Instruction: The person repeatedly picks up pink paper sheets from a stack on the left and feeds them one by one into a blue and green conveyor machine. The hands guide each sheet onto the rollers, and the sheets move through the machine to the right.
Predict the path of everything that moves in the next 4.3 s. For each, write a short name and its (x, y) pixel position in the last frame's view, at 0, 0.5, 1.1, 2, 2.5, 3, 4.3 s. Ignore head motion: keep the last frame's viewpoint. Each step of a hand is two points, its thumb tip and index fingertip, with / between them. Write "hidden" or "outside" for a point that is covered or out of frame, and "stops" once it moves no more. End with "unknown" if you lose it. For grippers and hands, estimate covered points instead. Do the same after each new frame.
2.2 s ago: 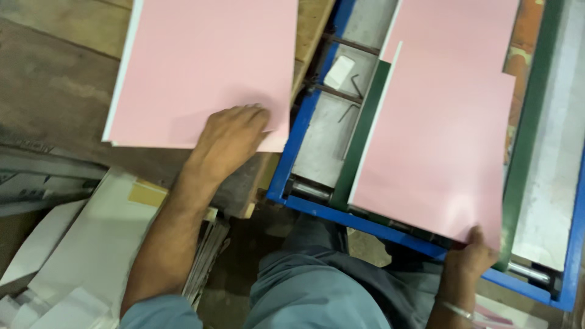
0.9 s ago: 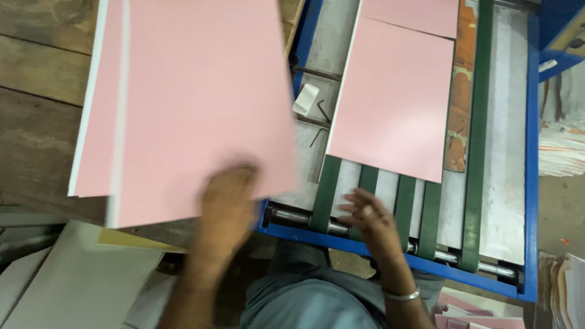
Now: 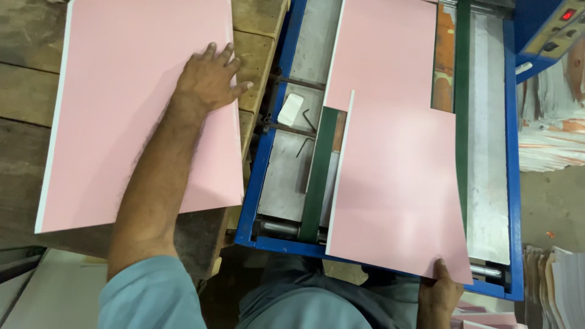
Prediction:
pink paper sheet: (400, 187) (379, 186) (386, 128) (397, 54) (397, 54) (397, 54) hidden
pink paper sheet: (137, 105) (137, 105) (167, 128) (299, 129) (391, 150) (381, 163) (393, 87)
pink paper sheet: hidden hidden hidden (155, 121) (155, 121) (165, 130) (257, 149)
left hand: (249, 86)/(241, 55) (237, 203)/(223, 149) (220, 220)/(220, 205) (305, 235)/(297, 207) (226, 209)/(230, 193) (219, 214)/(216, 200) (309, 242)/(302, 205)
right hand: (441, 261)/(451, 251) (414, 264)/(421, 256) (416, 190)/(418, 186) (366, 202)/(360, 193) (433, 220)/(439, 212) (422, 238)/(421, 230) (337, 208)/(330, 197)

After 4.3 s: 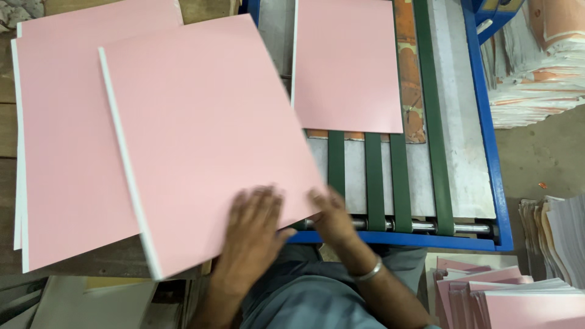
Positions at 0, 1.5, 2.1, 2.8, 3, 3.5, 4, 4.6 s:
pink paper sheet: (210, 142) (347, 110) (329, 21) (329, 21) (329, 21) (329, 21) (329, 21) hidden
pink paper sheet: (71, 142) (108, 136) (100, 139) (343, 102) (356, 120) (345, 140) (343, 106) (333, 35)
pink paper sheet: hidden hidden (194, 185) (194, 185) (105, 121) (108, 125) (111, 133) (190, 135)
left hand: (289, 228)/(276, 193) (196, 207)/(186, 195) (164, 208)/(166, 186) (202, 201)/(184, 179) (196, 201)/(188, 188) (194, 201)/(183, 191) (197, 211)/(189, 196) (278, 217)/(276, 190)
right hand: (313, 191)/(306, 182) (393, 167)/(397, 164) (350, 187)/(341, 178) (399, 165)/(405, 155) (409, 183)/(419, 177) (400, 211)/(400, 204) (390, 174)/(383, 172) (307, 224)/(288, 209)

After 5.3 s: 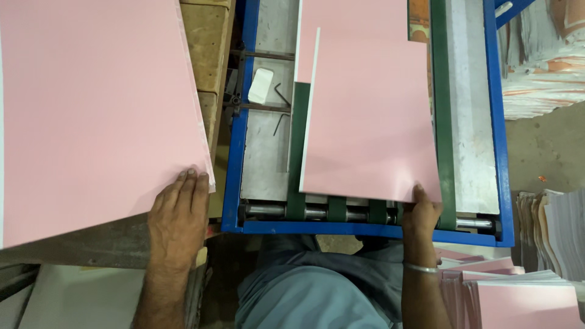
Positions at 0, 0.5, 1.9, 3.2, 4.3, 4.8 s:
pink paper sheet: (369, 119) (356, 142) (382, 57) (382, 57) hidden hidden
pink paper sheet: (101, 110) (109, 115) (272, 104) (358, 120) (356, 16) (356, 16)
pink paper sheet: hidden hidden (92, 111) (115, 118) (238, 117) (369, 118)
left hand: (201, 190)/(202, 175) (202, 198)/(189, 183) (276, 216)/(263, 187) (197, 204)/(195, 187) (285, 223)/(274, 192) (196, 198)/(187, 182)
right hand: (418, 186)/(424, 181) (404, 215)/(402, 211) (354, 183)/(347, 180) (408, 185)/(408, 191) (340, 184)/(335, 174) (420, 184)/(421, 180)

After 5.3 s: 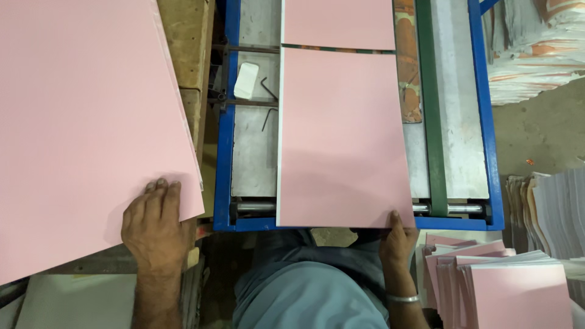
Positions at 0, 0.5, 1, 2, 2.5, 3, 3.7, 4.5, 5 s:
pink paper sheet: (344, 137) (342, 99) (337, 20) (337, 20) (337, 20) (337, 20) hidden hidden hidden
pink paper sheet: (91, 123) (76, 126) (13, 199) (329, 155) (345, 156) (370, 84) stops
pink paper sheet: hidden hidden outside (69, 132) (95, 118) (108, 133) (220, 156) (351, 170) (371, 152)
pink paper sheet: hidden hidden hidden hidden hidden hidden (58, 115) (96, 118) (104, 118)
left hand: (188, 196)/(176, 183) (186, 207)/(178, 181) (278, 205)/(252, 172) (172, 179)/(163, 168) (189, 204)/(185, 184) (187, 207)/(188, 190) (300, 231)/(292, 199) (174, 186)/(179, 167) (179, 189)/(180, 175)
right hand: (396, 213)/(393, 208) (384, 173)/(379, 170) (302, 206)/(286, 186) (411, 206)/(414, 197) (399, 199)/(404, 190) (379, 194)/(373, 189) (311, 203)/(299, 192) (401, 210)/(405, 199) (404, 185)/(408, 174)

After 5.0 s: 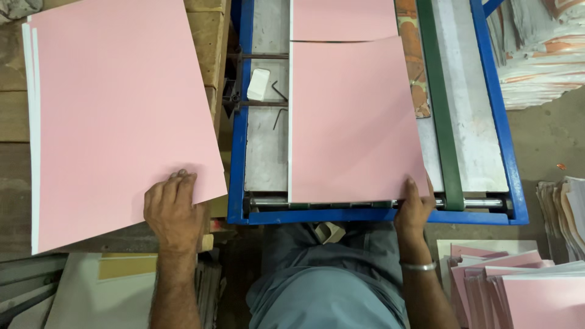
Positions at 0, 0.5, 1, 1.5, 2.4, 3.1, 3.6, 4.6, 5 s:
pink paper sheet: (355, 123) (346, 70) (346, 70) (346, 70) (346, 70) (346, 70) hidden hidden hidden
pink paper sheet: (123, 119) (127, 120) (111, 118) (256, 123) (346, 119) (333, 58) stops
pink paper sheet: hidden hidden (190, 163) (190, 163) (113, 124) (113, 125) (214, 120) (348, 132) (348, 102)
pink paper sheet: hidden hidden hidden hidden hidden hidden (67, 123) (111, 116) (117, 122)
left hand: (191, 187)/(191, 174) (190, 190)/(193, 173) (156, 184)/(157, 163) (262, 207)/(243, 177) (191, 187)/(188, 180) (191, 217)/(186, 187) (304, 220)/(291, 187) (196, 190)/(197, 176) (199, 194)/(200, 177)
right hand: (410, 180)/(415, 170) (400, 159)/(394, 154) (365, 190)/(356, 181) (357, 168)/(352, 163) (409, 190)/(411, 187) (378, 168)/(370, 163) (313, 188)/(304, 176) (409, 203)/(410, 200) (398, 166)/(403, 164)

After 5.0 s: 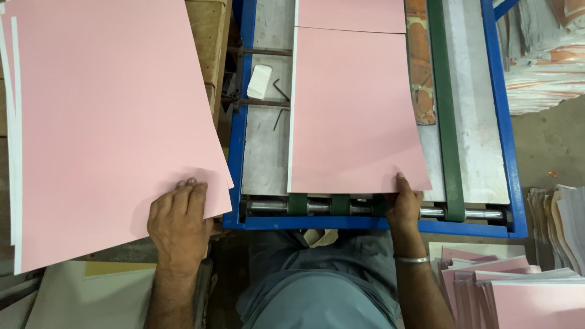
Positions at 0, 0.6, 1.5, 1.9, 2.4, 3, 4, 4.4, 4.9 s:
pink paper sheet: (356, 110) (341, 21) (341, 21) (341, 21) (341, 21) hidden hidden hidden hidden
pink paper sheet: (119, 126) (125, 128) (362, 118) (352, 148) (353, 111) (348, 22) stops
pink paper sheet: hidden (16, 144) (107, 125) (103, 128) (110, 127) (187, 132) (359, 131) (354, 136) (357, 106)
left hand: (200, 201)/(202, 183) (198, 214)/(200, 175) (199, 193)/(203, 177) (190, 197)/(189, 179) (194, 203)/(195, 183) (289, 218)/(285, 186) (311, 276)/(309, 251) (209, 191)/(195, 164) (203, 194)/(203, 182)
right hand: (401, 175)/(406, 173) (345, 197)/(333, 184) (423, 180)/(430, 173) (413, 223)/(414, 212) (404, 178)/(401, 175) (324, 210)/(310, 197) (423, 197)/(425, 190) (415, 218)/(413, 214) (408, 174)/(405, 170)

